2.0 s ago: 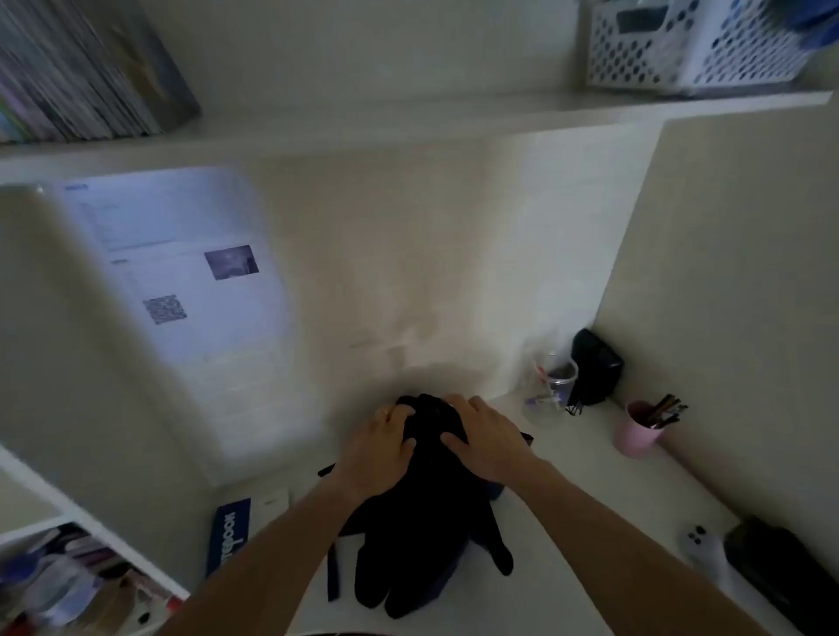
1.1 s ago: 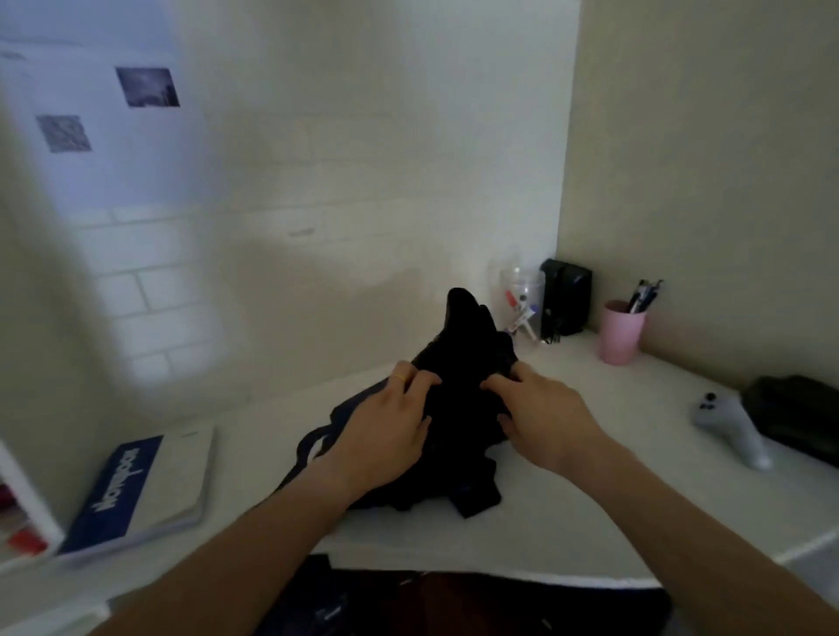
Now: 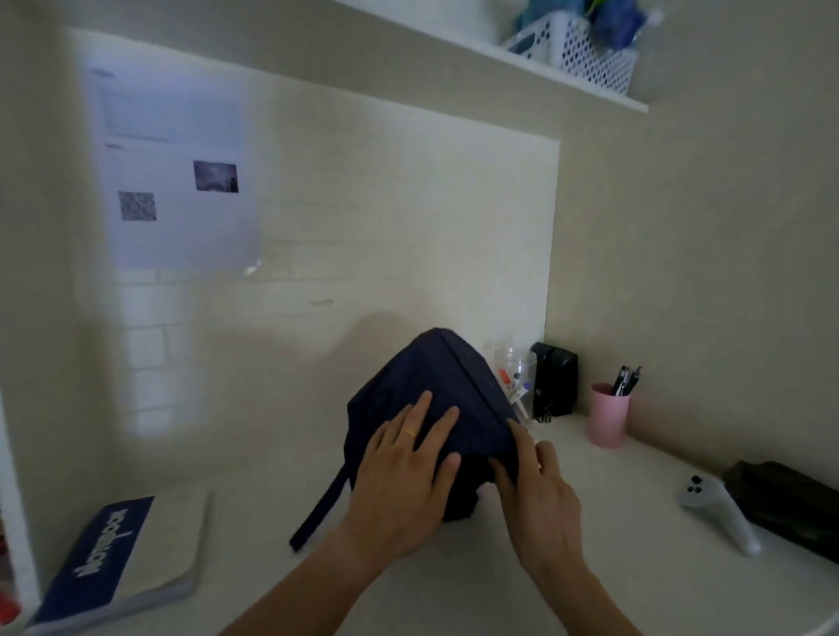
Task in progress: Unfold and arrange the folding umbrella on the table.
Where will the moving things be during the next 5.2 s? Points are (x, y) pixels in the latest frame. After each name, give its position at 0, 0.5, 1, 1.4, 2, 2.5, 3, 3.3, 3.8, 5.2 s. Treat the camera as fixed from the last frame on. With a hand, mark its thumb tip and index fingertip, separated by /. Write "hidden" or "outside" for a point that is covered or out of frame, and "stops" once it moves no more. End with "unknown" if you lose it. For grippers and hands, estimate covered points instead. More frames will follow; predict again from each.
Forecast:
navy blue folding umbrella: (433, 413) (560, 262) (633, 197) (605, 185) (576, 185) (594, 251) (425, 461) (375, 478) (405, 466) (376, 451)
left hand: (455, 451)/(452, 403) (435, 246)/(418, 183) (476, 112)/(501, 146) (516, 96)/(479, 118) (597, 225)/(579, 247) (416, 227)/(424, 249) (354, 341)/(354, 357) (360, 353)/(358, 366) (377, 528)/(338, 508) (397, 572)/(393, 487)
right hand: (491, 468)/(512, 426) (551, 351)/(567, 349) (586, 316)/(603, 285) (584, 316)/(597, 290) (551, 328)/(571, 295) (582, 340)/(626, 280) (419, 499)/(446, 482) (379, 476)/(397, 479) (402, 349)/(397, 340) (423, 513)/(427, 508)

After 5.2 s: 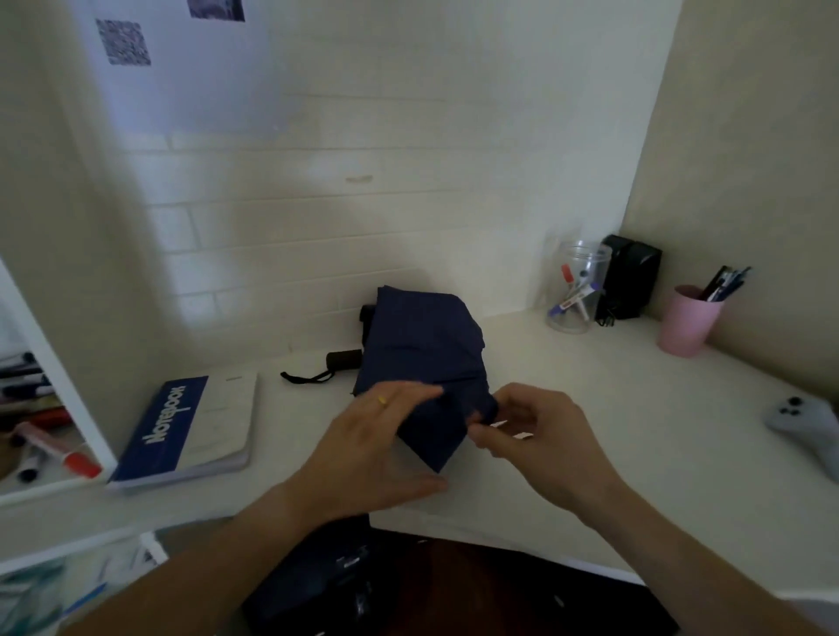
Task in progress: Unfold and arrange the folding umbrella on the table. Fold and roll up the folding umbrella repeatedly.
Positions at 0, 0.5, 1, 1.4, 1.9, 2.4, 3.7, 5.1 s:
navy blue folding umbrella: (422, 361) (416, 401) (413, 398) (406, 391) (404, 384) (410, 394) (417, 393) (418, 398)
left hand: (443, 484)/(440, 399) (405, 508)/(424, 490) (401, 517)/(418, 490) (417, 461)/(420, 419) (406, 483)/(411, 420) (353, 485)/(368, 441) (393, 348)/(399, 353) (377, 413)/(386, 432)
right hand: (474, 429)/(479, 425) (494, 632)/(485, 611) (492, 505)/(464, 495) (424, 479)/(425, 421) (435, 460)/(423, 418) (446, 465)/(443, 426) (471, 380)/(472, 370) (476, 418)/(474, 400)

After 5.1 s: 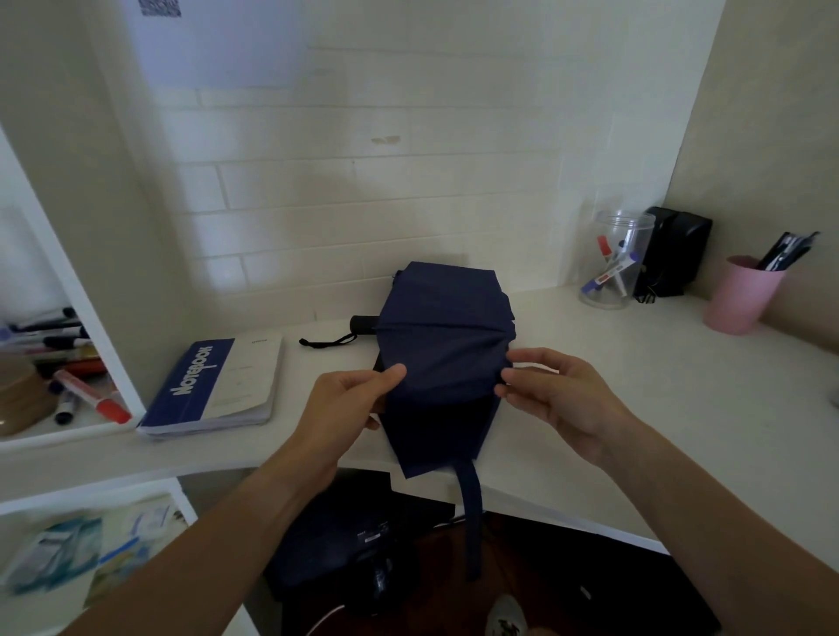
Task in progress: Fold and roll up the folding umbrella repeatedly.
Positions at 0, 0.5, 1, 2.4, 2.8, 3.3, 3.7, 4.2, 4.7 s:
left hand: (400, 367)/(409, 387) (407, 406)/(407, 434) (402, 416)/(407, 441) (389, 442)/(381, 474) (392, 447)/(372, 472) (450, 453)/(459, 406) (437, 452)/(429, 385) (424, 449)/(424, 376) (384, 304)/(365, 294)
right hand: (505, 378)/(503, 361) (485, 392)/(498, 391) (488, 404)/(489, 411) (483, 436)/(487, 416) (491, 449)/(496, 457) (486, 380)/(481, 382) (465, 443)/(456, 389) (472, 432)/(463, 379) (488, 295)/(497, 298)

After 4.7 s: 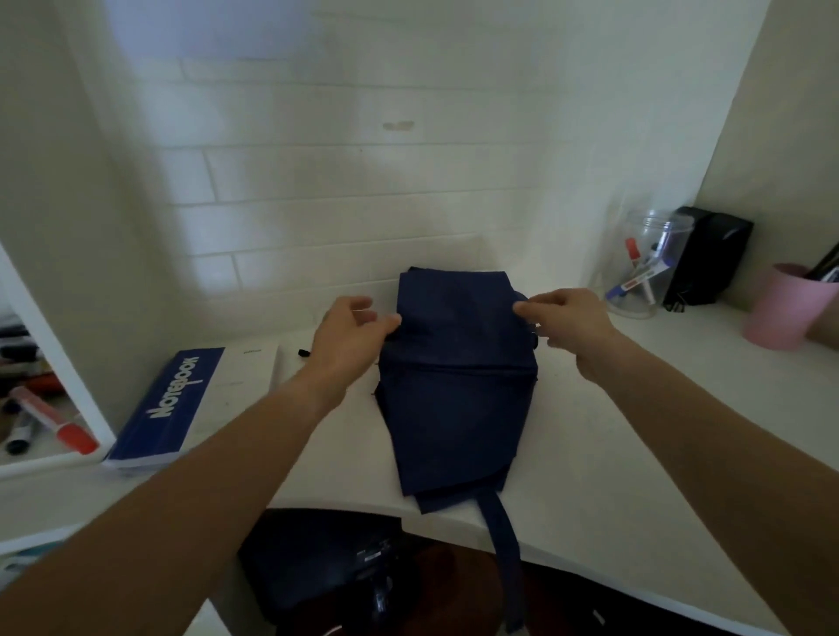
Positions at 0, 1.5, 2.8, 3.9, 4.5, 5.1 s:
navy blue folding umbrella: (456, 374) (474, 372) (466, 376) (468, 379) (466, 389) (469, 388)
left hand: (397, 315)/(373, 302) (433, 395)/(435, 364) (418, 396)/(422, 381) (416, 447)/(418, 429) (424, 524)/(426, 514) (442, 480)/(444, 461)
right hand: (515, 306)/(523, 308) (522, 381)/(533, 339) (520, 366)/(520, 356) (530, 446)/(522, 420) (539, 485)/(534, 483) (515, 430)/(489, 419)

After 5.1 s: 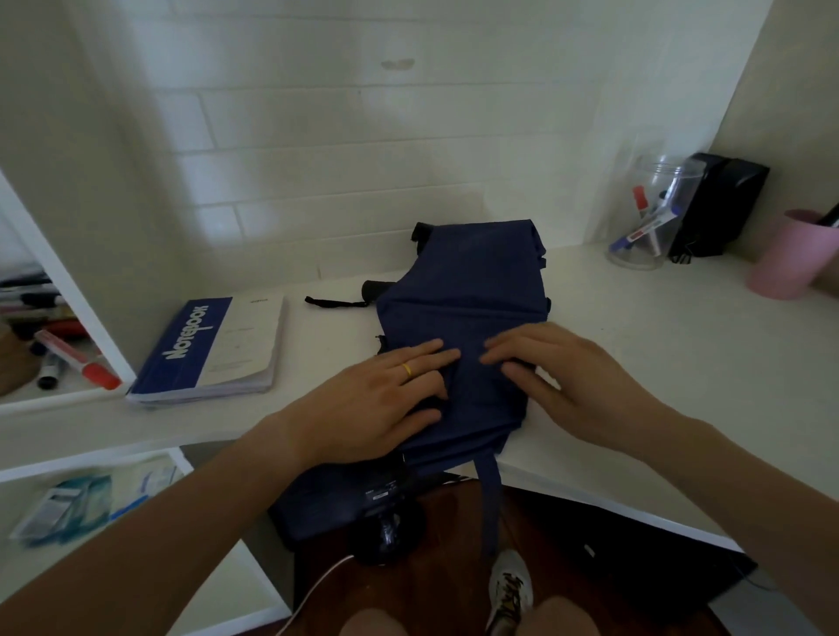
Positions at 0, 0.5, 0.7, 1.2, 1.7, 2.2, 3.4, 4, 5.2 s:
navy blue folding umbrella: (465, 328) (469, 313) (471, 311) (472, 313) (473, 312) (472, 320) (469, 311) (474, 319) (470, 331)
left hand: (439, 412)/(441, 398) (432, 411)/(450, 345) (423, 407)/(435, 339) (442, 236)/(437, 261) (452, 227)/(465, 228) (439, 309)/(449, 294) (420, 325)/(447, 349) (424, 359)/(388, 411) (419, 399)/(395, 427)
right hand: (508, 366)/(484, 357) (489, 407)/(473, 343) (492, 391)/(470, 349) (491, 392)/(467, 350) (497, 387)/(476, 343) (543, 307)/(548, 290) (535, 308)/(529, 314) (517, 359)/(535, 349) (503, 356)/(487, 340)

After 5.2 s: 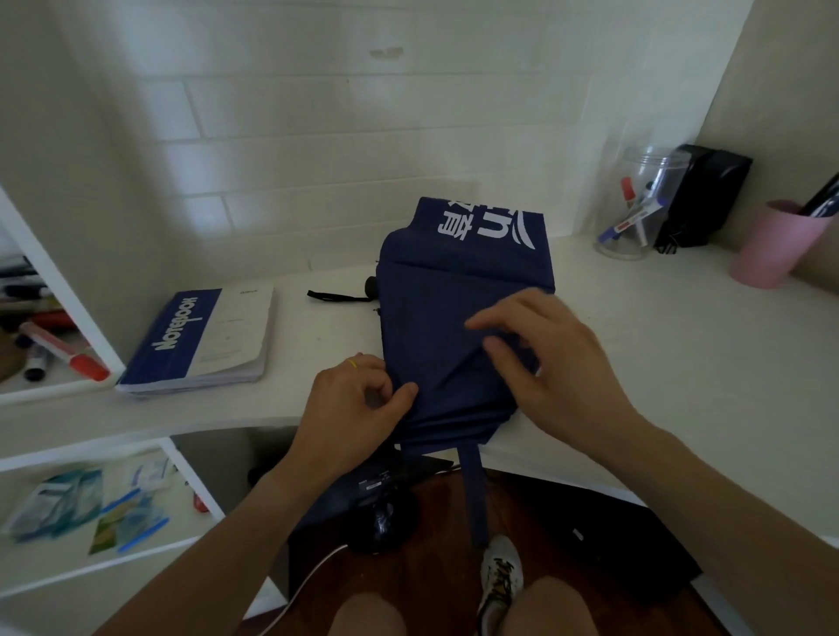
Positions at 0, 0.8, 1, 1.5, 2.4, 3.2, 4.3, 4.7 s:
navy blue folding umbrella: (459, 319) (460, 325) (460, 329) (462, 313) (463, 350) (463, 356) (457, 340) (458, 328)
left hand: (409, 386)/(385, 414) (452, 413)/(472, 368) (453, 416)/(477, 370) (459, 390)/(483, 351) (395, 353)/(362, 341) (404, 325)/(410, 323) (405, 364)/(401, 361) (402, 367)/(399, 366)
right hand: (491, 342)/(475, 327) (477, 416)/(465, 358) (490, 417)/(475, 375) (499, 225)/(502, 220) (516, 410)/(488, 384) (513, 421)/(469, 408) (489, 300)/(503, 279) (530, 276)/(569, 264)

